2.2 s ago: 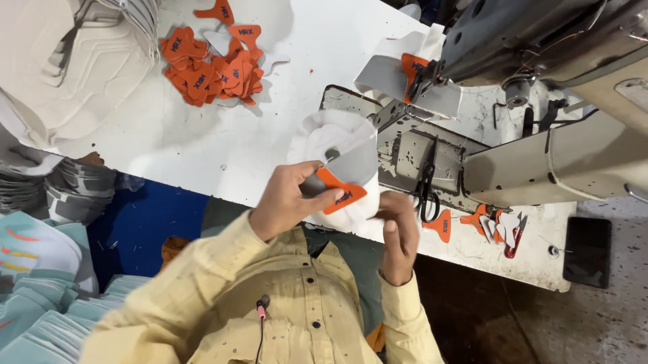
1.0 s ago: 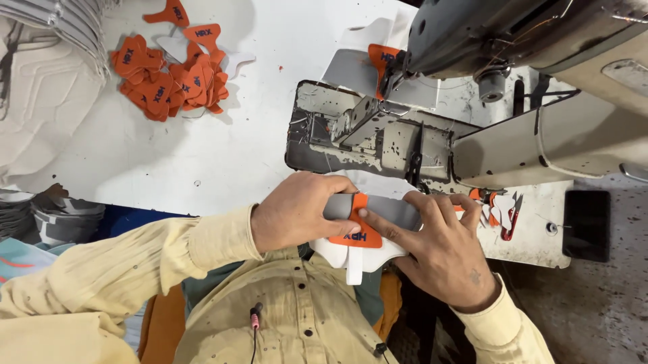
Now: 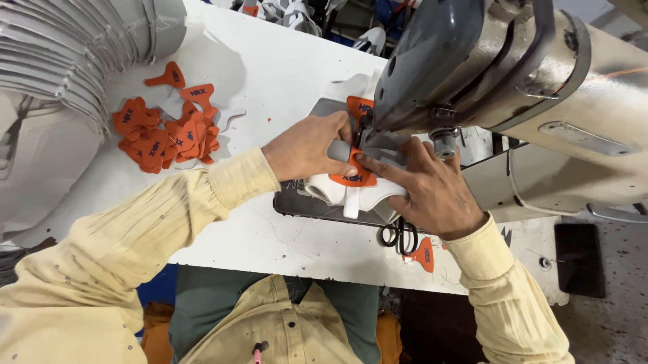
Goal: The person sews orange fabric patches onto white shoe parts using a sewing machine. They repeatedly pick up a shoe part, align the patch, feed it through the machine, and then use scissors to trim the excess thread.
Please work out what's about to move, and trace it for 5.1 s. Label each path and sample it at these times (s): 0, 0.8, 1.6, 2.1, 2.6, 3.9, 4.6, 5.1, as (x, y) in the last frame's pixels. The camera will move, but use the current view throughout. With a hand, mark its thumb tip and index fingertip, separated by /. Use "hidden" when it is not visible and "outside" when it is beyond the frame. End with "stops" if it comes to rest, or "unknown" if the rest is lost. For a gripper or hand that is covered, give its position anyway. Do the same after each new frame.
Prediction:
white shoe upper with grey heel: (359, 174) (366, 170) (365, 157) (352, 155) (337, 147) (353, 167) (347, 171) (344, 187)
orange HRX patch: (354, 172) (357, 168) (354, 143) (354, 135) (343, 128) (346, 148) (339, 149) (343, 160)
white and grey shoe upper with sewn orange patch: (352, 106) (352, 106) hidden hidden (356, 74) (300, 126) (297, 126) (302, 137)
black scissors: (399, 227) (399, 227) (399, 227) (399, 227) (399, 227) (399, 227) (398, 223) (356, 303)
left hand: (351, 172)/(341, 138) (351, 166)/(343, 127) (354, 131)/(391, 100) (348, 137)/(377, 108) (338, 134)/(336, 100) (353, 165)/(330, 146) (346, 164)/(318, 144) (274, 166)/(253, 151)
right hand: (400, 197)/(363, 158) (400, 199)/(380, 173) (368, 196)/(359, 162) (384, 179)/(374, 150) (391, 166)/(379, 152) (386, 138)/(382, 128) (393, 237)/(407, 212) (361, 305)/(354, 283)

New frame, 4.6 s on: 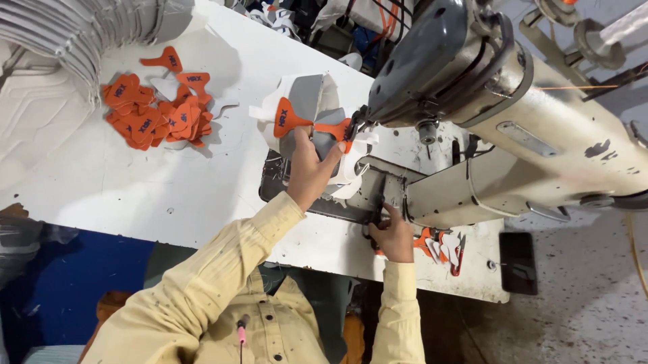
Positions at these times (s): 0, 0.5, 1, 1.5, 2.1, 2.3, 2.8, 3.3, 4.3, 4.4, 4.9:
white shoe upper with grey heel: (342, 152) (339, 166) (339, 166) (345, 147) (345, 141) (346, 142) (348, 149) (348, 145) (359, 147) (358, 145) (353, 135)
orange HRX patch: (337, 131) (339, 142) (339, 142) (340, 124) (344, 120) (346, 117) (344, 115) (347, 116) (344, 142) (348, 143) (350, 134)
white and grey shoe upper with sewn orange patch: (297, 113) (294, 126) (285, 128) hidden hidden hidden hidden hidden hidden hidden hidden
black scissors: (378, 212) (346, 266) (308, 195) (310, 201) (317, 215) stops
left hand: (342, 145)/(318, 128) (277, 143)/(257, 129) (274, 149)/(262, 129) (319, 120)/(309, 143) (346, 136)/(339, 126) (349, 131)/(345, 120) (346, 125)/(337, 122) (308, 113)/(306, 104) (329, 175)/(339, 159) (339, 185)/(345, 161) (343, 167)/(348, 143)
right hand: (372, 227)/(385, 205) (346, 274)/(339, 257) (290, 204)/(292, 205) (316, 226)/(325, 203) (346, 179)/(354, 156) (354, 174)/(359, 150) (365, 168)/(365, 144) (366, 167)/(366, 144) (382, 157)/(372, 141) (382, 151)/(374, 139) (383, 143)/(374, 128)

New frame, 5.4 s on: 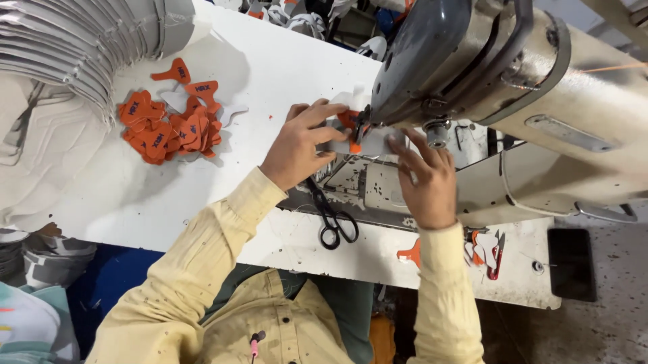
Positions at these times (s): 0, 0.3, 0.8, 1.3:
white shoe upper with grey heel: (362, 133) (362, 128) (346, 148) (346, 148)
flat white shoe upper: (49, 144) (49, 144) (49, 144) outside
left hand: (331, 154)/(341, 140) (336, 150)/(340, 140) (165, 174)/(128, 159) outside
right hand: (408, 164)/(397, 147) (535, 217)/(560, 211) (437, 258)/(445, 240) (327, 263)/(315, 254)

